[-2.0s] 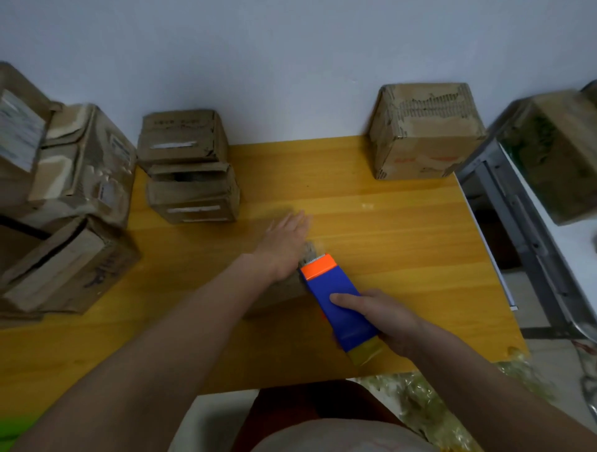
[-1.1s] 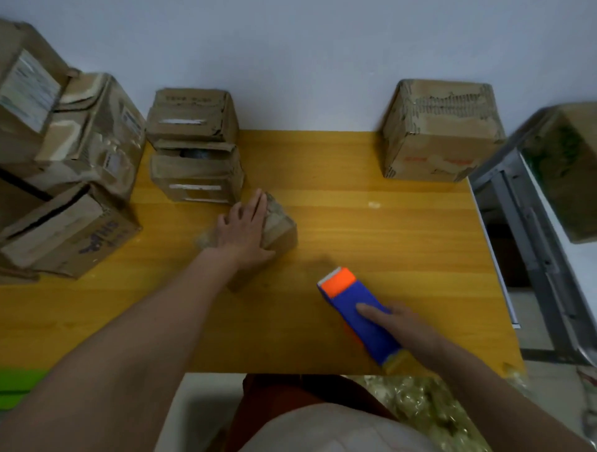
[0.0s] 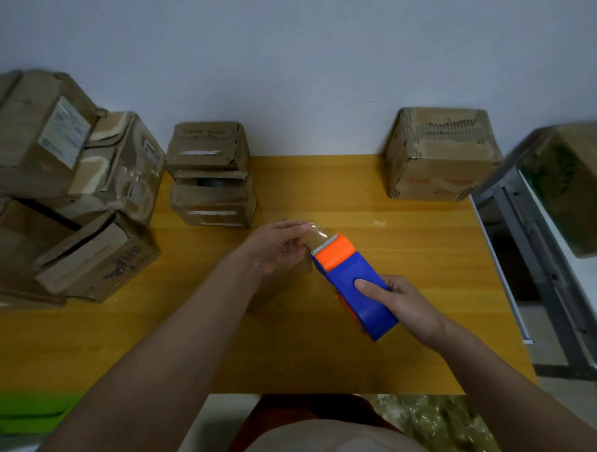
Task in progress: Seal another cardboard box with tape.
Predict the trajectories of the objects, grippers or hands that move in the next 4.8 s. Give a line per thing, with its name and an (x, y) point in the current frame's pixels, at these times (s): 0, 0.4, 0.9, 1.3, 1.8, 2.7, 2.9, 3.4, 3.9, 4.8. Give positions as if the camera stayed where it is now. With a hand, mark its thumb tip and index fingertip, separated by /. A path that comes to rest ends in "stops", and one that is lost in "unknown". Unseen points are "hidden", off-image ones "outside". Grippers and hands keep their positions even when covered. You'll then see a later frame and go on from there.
blue and orange tape dispenser: (355, 286) (335, 285) (314, 279) (321, 258) (322, 256) (350, 288) (354, 292) (356, 287) (392, 287) (381, 292)
small oblong cardboard box with white label: (272, 264) (272, 264) (272, 264) (272, 264) (272, 264) (267, 265) (269, 266) (271, 265) (274, 271) (266, 288)
left hand: (311, 230)/(311, 226) (290, 195)/(301, 225) (283, 210)/(281, 213) (280, 206)/(278, 213) (266, 214)/(257, 211) (297, 270)/(286, 217) (297, 271)/(286, 218) (299, 276)/(286, 218) (321, 272)/(282, 228) (292, 319)/(270, 250)
right hand: (354, 283)/(351, 295) (335, 282)/(327, 292) (310, 272)/(309, 288) (304, 240)/(320, 267) (307, 238)/(326, 260) (336, 273)/(351, 298) (341, 278)/(353, 297) (349, 280)/(368, 294) (378, 301)/(396, 300) (297, 270)/(300, 266)

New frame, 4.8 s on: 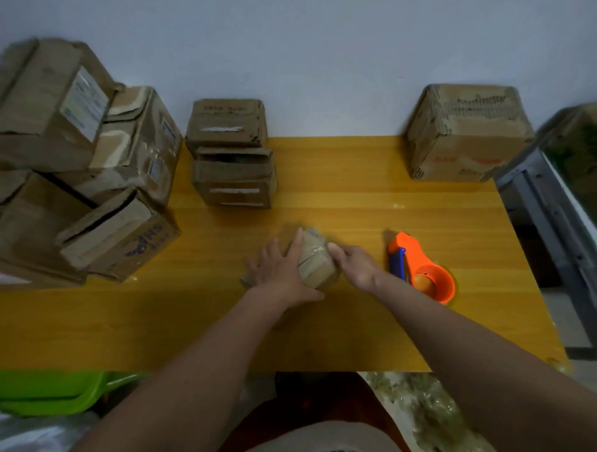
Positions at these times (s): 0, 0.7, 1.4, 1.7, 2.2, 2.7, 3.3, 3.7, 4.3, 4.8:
blue and orange tape dispenser: (418, 268) (418, 268) (418, 268) (418, 268) (417, 265) (423, 251) (448, 271) (437, 282) (424, 283) (399, 270)
small oblong cardboard box with white label: (294, 266) (292, 270) (291, 264) (316, 275) (335, 237) (342, 243) stops
left hand: (323, 296)/(299, 226) (325, 295)/(282, 245) (324, 288)/(276, 238) (324, 331)/(310, 252) (350, 275)/(346, 228) (343, 202)/(350, 198) (382, 205)/(391, 223) (360, 235)/(361, 239) (311, 264)/(312, 265) (303, 265)/(303, 267)
right hand: (327, 246)/(327, 244) (298, 238)/(296, 232) (335, 248)/(323, 250) (336, 219)/(326, 237) (395, 278)/(424, 276) (429, 290)/(417, 277) (433, 284)/(423, 281) (431, 296)/(420, 286) (388, 277)/(411, 279) (362, 272)/(388, 263)

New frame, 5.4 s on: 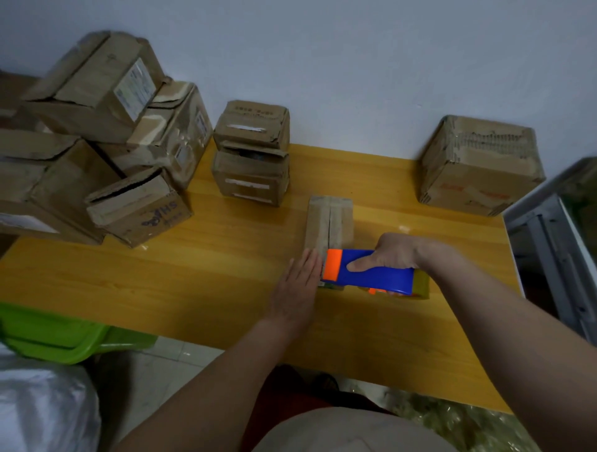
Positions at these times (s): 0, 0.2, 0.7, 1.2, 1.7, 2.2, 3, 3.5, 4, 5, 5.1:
blue and orange tape dispenser: (374, 272) (384, 275) (412, 280) (423, 284) (418, 281) (432, 264) (423, 291) stops
small oblong cardboard box with white label: (328, 240) (329, 240) (334, 241) (332, 239) (334, 238) (320, 238) (311, 246) (307, 253) (301, 253) (291, 243) (292, 247)
left hand: (306, 282)/(319, 249) (302, 286)/(318, 251) (330, 292)/(336, 253) (341, 302)/(348, 252) (349, 306)/(349, 250) (346, 296)/(337, 241) (335, 290)/(327, 241) (333, 294)/(320, 231) (338, 295)/(342, 230) (328, 261)/(316, 216) (322, 271)/(316, 218)
right hand: (345, 269)/(370, 272) (359, 276)/(381, 277) (386, 280)/(409, 280) (402, 288)/(421, 290) (396, 276)/(417, 280) (409, 261)/(427, 268) (369, 259)/(367, 248) (333, 240)/(333, 245) (343, 246)/(345, 232) (331, 241)/(323, 240) (338, 239)/(327, 240)

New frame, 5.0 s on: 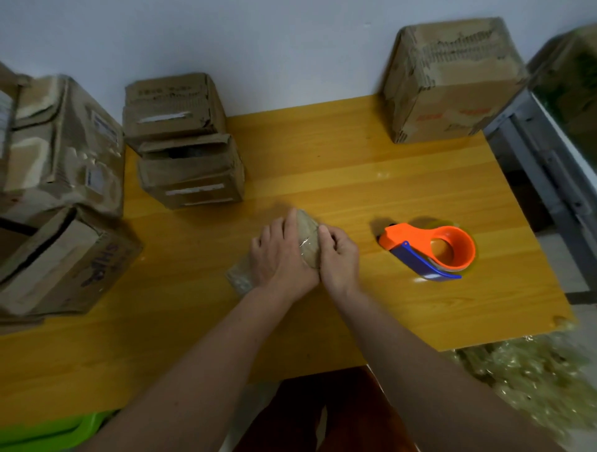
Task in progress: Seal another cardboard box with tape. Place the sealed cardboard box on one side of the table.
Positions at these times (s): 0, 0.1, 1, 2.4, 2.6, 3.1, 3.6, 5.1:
small oblong cardboard box with white label: (278, 256) (281, 261) (289, 258) (461, 146) (463, 149) (485, 142) (472, 144) (472, 144)
small cardboard box with loose flaps: (191, 172) (191, 172) (191, 172) (191, 172) (191, 172) (191, 172) (191, 172) (327, 276)
left hand: (324, 253)/(292, 206) (322, 267)/(292, 207) (303, 279)/(247, 219) (448, 158)/(426, 125) (450, 162)/(432, 125) (373, 171)/(366, 158) (158, 185)/(132, 164) (300, 276)/(286, 242)
right hand: (320, 230)/(310, 231) (327, 223)/(315, 231) (316, 242)/(321, 218) (485, 156)/(526, 107) (497, 158)/(531, 111) (462, 148)/(452, 118) (253, 182)/(256, 140) (343, 291)/(346, 243)

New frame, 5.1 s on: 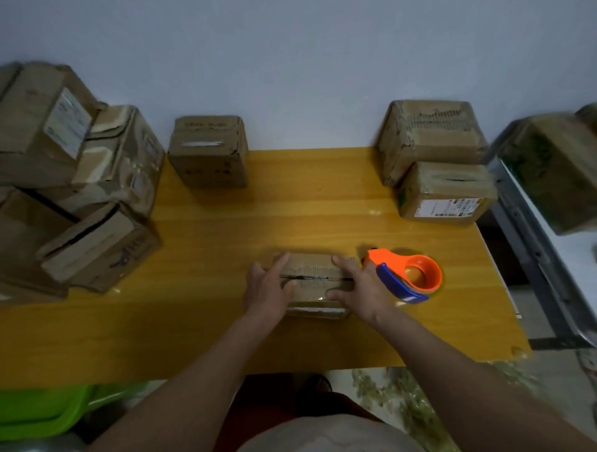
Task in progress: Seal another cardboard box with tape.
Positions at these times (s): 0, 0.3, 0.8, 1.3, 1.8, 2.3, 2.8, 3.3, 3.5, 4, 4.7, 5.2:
blue and orange tape dispenser: (405, 274) (405, 274) (405, 274) (397, 268) (375, 241) (339, 244) (318, 251) (322, 260) (330, 262) (325, 258) stops
left hand: (292, 278)/(284, 249) (317, 286)/(301, 258) (327, 301)/(326, 256) (314, 298)/(323, 249) (298, 295)/(317, 250) (297, 286)/(288, 242) (271, 233)/(281, 242) (275, 256)/(275, 256) (254, 260)/(257, 262) (248, 256)/(251, 256) (260, 261)/(268, 267) (268, 288)/(262, 279)
right hand: (326, 294)/(333, 256) (326, 297)/(324, 263) (343, 273)/(339, 266) (400, 284)/(406, 277) (398, 207)/(396, 244) (352, 207)/(363, 240) (310, 224)/(339, 250) (302, 255)/(330, 258) (309, 257)/(339, 258) (300, 246)/(334, 246) (292, 249)/(327, 244) (292, 252)/(327, 245)

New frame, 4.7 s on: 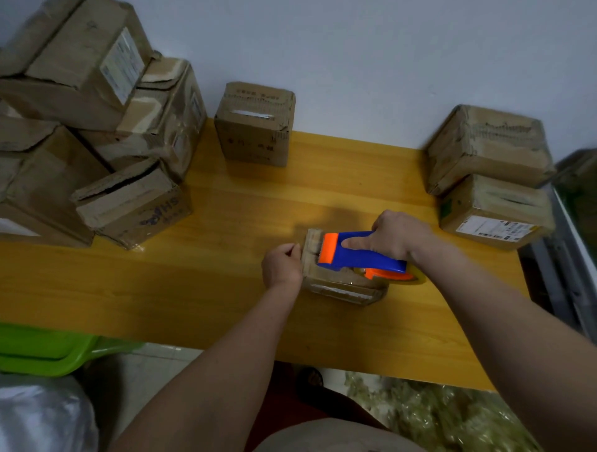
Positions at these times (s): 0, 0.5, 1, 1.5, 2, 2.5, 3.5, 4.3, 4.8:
blue and orange tape dispenser: (365, 256) (369, 259) (375, 260) (407, 264) (407, 266) (442, 277) (442, 282) (438, 270) (422, 282)
small cardboard box with loose flaps: (343, 274) (344, 276) (344, 275) (345, 268) (347, 271) (341, 266) (325, 257) (323, 261) (327, 258)
left hand: (294, 246)/(302, 253) (299, 275)/(292, 264) (329, 293)/(324, 229) (329, 293)/(327, 226) (360, 299)/(350, 229) (344, 293)/(354, 228) (361, 294)/(362, 227) (349, 292)/(361, 228) (349, 291)/(334, 231)
right hand: (338, 240)/(373, 242) (337, 243)/(373, 243) (346, 253)/(376, 256) (371, 254)/(404, 259) (375, 256)/(403, 263) (410, 266)/(432, 278) (415, 270)/(431, 289) (408, 265)/(431, 267) (403, 290)/(427, 290)

